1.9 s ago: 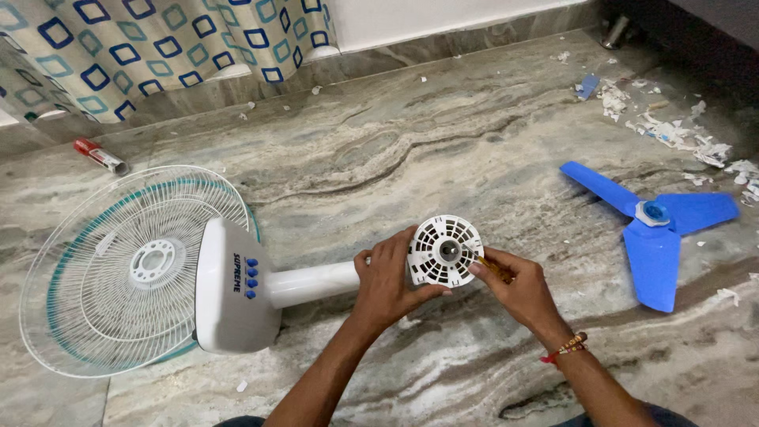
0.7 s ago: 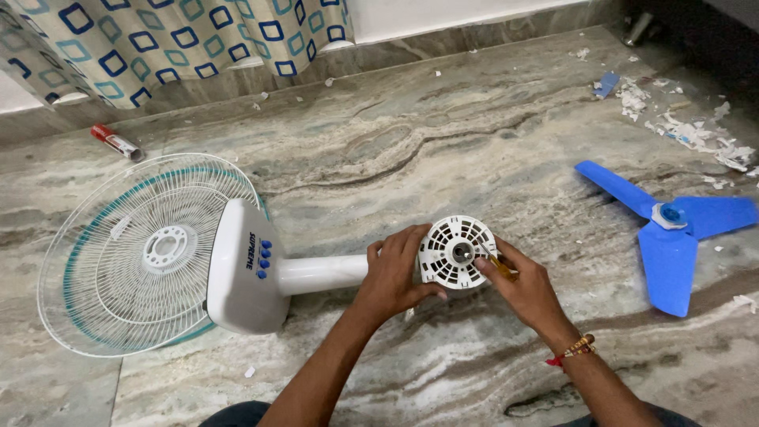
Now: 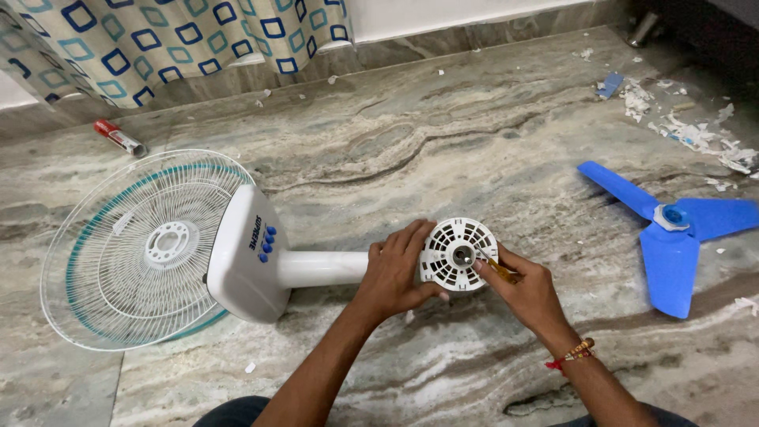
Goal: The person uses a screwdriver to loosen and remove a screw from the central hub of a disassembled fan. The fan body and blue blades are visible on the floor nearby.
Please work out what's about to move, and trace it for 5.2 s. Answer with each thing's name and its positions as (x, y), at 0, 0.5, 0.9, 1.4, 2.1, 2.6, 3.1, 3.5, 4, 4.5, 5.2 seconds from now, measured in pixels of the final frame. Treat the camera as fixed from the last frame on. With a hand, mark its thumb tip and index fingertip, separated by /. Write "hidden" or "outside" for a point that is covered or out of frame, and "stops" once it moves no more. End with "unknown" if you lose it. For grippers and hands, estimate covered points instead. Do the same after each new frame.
yellow-handled screwdriver: (500, 270) (533, 243) (539, 247) (534, 243) (525, 255) (523, 260) (516, 256) (507, 260) (504, 267) (495, 263) (509, 257)
right hand: (480, 268)/(487, 245) (519, 244)/(518, 238) (533, 252)/(537, 236) (552, 235)/(554, 236) (534, 254)/(540, 246) (527, 258)/(537, 250) (518, 257)/(526, 248) (507, 267)/(517, 259) (496, 271)/(508, 263) (485, 277)/(498, 262) (504, 264)/(514, 253)

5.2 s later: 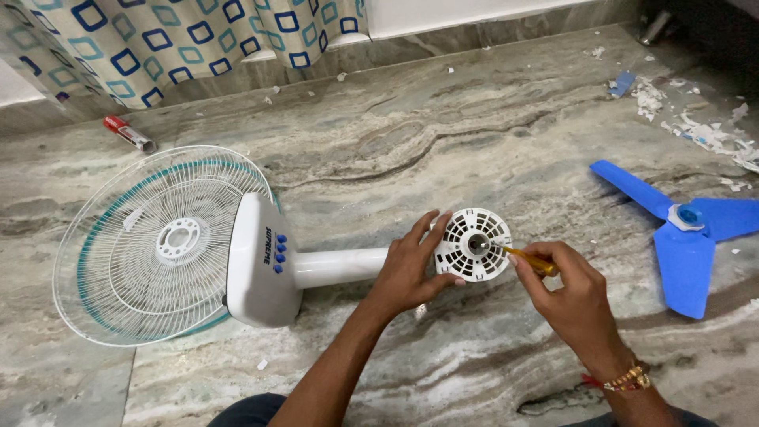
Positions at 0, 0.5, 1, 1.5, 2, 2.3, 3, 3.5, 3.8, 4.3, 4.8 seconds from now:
yellow-handled screwdriver: (524, 256) (520, 252) (506, 250) (528, 260) (526, 257) (526, 257) (523, 252) (519, 258) (528, 258) (520, 254) (516, 256)
right hand: (519, 263)/(529, 252) (517, 259)/(526, 248) (526, 262)/(509, 246) (518, 262)/(531, 251) (520, 261)/(536, 257) (520, 258)/(535, 257) (520, 258)/(533, 251) (517, 265)/(527, 259) (525, 258)/(532, 250) (511, 257)/(522, 254) (515, 267)/(519, 254)

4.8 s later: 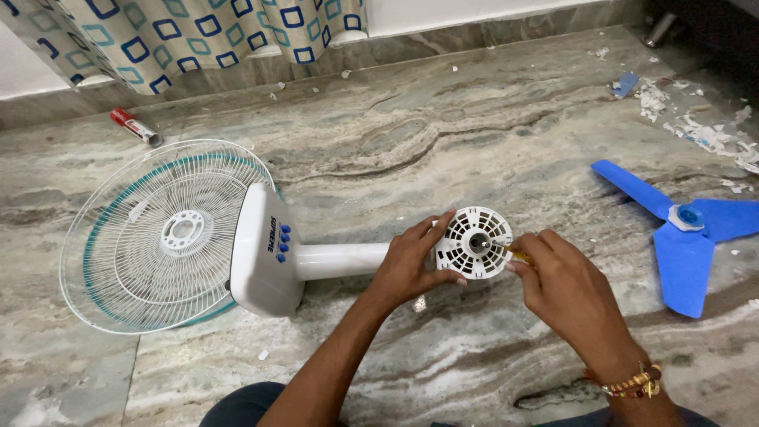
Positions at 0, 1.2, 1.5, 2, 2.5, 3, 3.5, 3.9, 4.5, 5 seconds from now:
right hand: (516, 263)/(519, 251) (528, 262)/(534, 251) (526, 263)/(533, 252) (520, 265)/(523, 256) (508, 263)/(521, 241) (523, 251)/(537, 248) (508, 252)/(517, 240) (511, 257)/(521, 245) (514, 250)/(529, 230) (512, 253)/(525, 246)

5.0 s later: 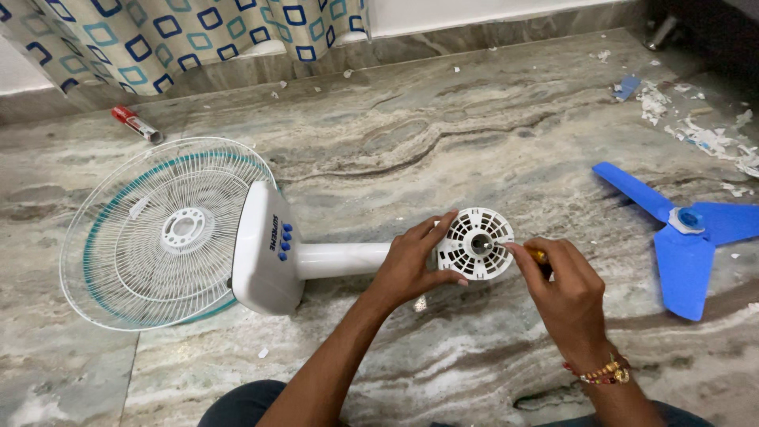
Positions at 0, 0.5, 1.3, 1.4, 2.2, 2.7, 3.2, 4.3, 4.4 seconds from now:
right hand: (514, 251)/(527, 245) (519, 252)/(524, 225) (520, 254)/(527, 243) (518, 257)/(525, 246) (528, 254)/(534, 243) (523, 254)/(528, 243) (520, 257)/(532, 232) (514, 252)/(531, 234) (513, 255)/(528, 237)

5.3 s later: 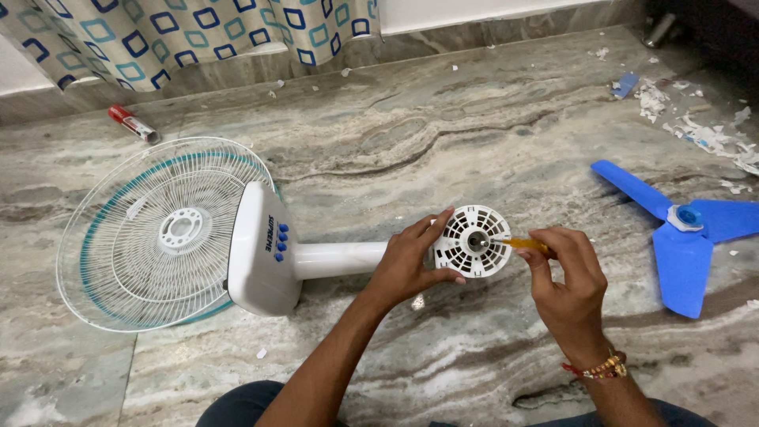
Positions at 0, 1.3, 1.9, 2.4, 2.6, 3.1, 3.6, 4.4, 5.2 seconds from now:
right hand: (524, 246)/(535, 229) (538, 243)/(531, 221) (535, 240)/(560, 211) (521, 248)/(538, 236) (530, 248)/(527, 235) (521, 247)/(538, 224) (533, 242)/(547, 231) (541, 243)/(547, 226) (537, 244)/(557, 232)

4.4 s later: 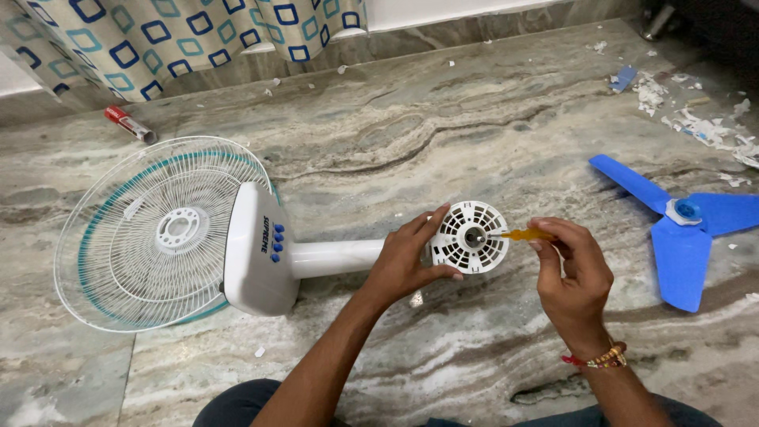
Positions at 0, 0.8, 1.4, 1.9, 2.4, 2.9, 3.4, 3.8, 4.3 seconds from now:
yellow-handled screwdriver: (521, 235) (520, 236) (516, 236) (518, 238) (545, 234) (574, 218) (531, 244) stops
right hand: (537, 240)/(543, 223) (533, 241)/(553, 228) (535, 244)/(535, 229) (540, 235)/(547, 229) (570, 225)/(580, 220) (586, 235)/(580, 224) (528, 247)/(531, 236) (529, 252)/(534, 243) (527, 254)/(532, 241)

